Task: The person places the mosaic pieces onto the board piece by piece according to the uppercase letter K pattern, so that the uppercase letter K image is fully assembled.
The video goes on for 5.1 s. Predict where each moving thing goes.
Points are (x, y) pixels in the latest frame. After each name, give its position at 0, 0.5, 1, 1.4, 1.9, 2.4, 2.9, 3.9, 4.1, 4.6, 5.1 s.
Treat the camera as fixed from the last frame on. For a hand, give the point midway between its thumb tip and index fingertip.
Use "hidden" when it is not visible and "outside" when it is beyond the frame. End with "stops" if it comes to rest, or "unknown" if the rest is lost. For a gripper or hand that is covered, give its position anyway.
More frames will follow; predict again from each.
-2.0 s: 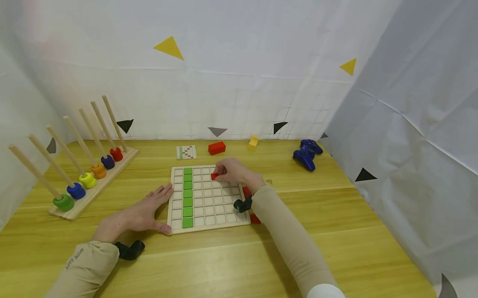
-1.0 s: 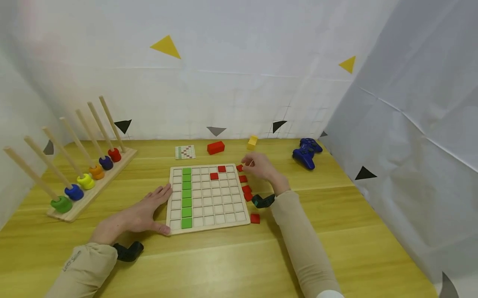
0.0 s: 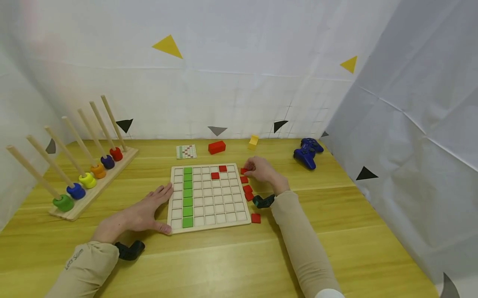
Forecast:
red square mosaic tile: (243, 171) (243, 171) (240, 168) (227, 172) (209, 180) (206, 184) stops
right hand: (249, 172) (248, 171) (245, 169) (233, 173) (215, 182) (212, 186) (212, 186) (222, 180) (234, 178) (247, 175) (251, 179)

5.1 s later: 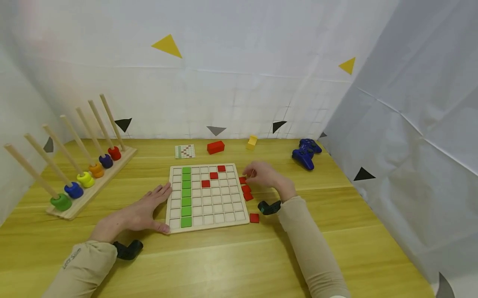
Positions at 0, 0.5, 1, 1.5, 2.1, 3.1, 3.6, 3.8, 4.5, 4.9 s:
red square mosaic tile: (243, 180) (242, 178) (242, 178) (243, 178) (218, 174) (196, 192) stops
right hand: (249, 179) (249, 180) (249, 181) (249, 179) (225, 177) (203, 194) (203, 194) (203, 194) (204, 191) (234, 191)

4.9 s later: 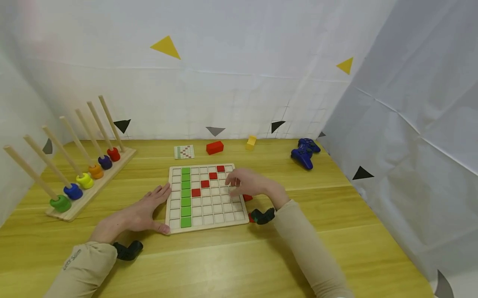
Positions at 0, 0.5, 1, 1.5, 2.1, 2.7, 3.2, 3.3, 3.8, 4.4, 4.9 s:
red square mosaic tile: (252, 219) (254, 218) (260, 200) (260, 196) (259, 194) (235, 193) (208, 198) stops
right hand: (233, 191) (258, 207) (267, 196) (266, 197) (266, 196) (243, 194) (215, 201) (214, 202) (214, 203) (213, 203) (217, 194)

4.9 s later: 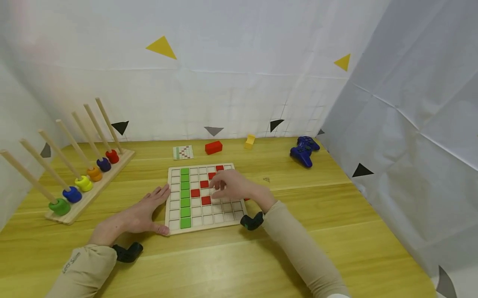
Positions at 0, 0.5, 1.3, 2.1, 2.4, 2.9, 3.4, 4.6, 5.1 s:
red square mosaic tile: (245, 188) (245, 188) (244, 188) (246, 188) (246, 187) (235, 191) (218, 208) stops
right hand: (216, 194) (246, 184) (250, 189) (252, 189) (252, 187) (242, 191) (225, 209) (229, 202) (251, 192)

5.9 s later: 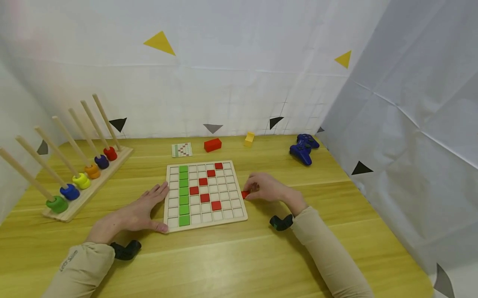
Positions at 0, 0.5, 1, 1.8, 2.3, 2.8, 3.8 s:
red square mosaic tile: (245, 194) (245, 195) (245, 195) (236, 193) (228, 209) (227, 214) (227, 214)
right hand: (250, 196) (250, 197) (250, 197) (242, 196) (233, 211) (234, 215) (232, 215)

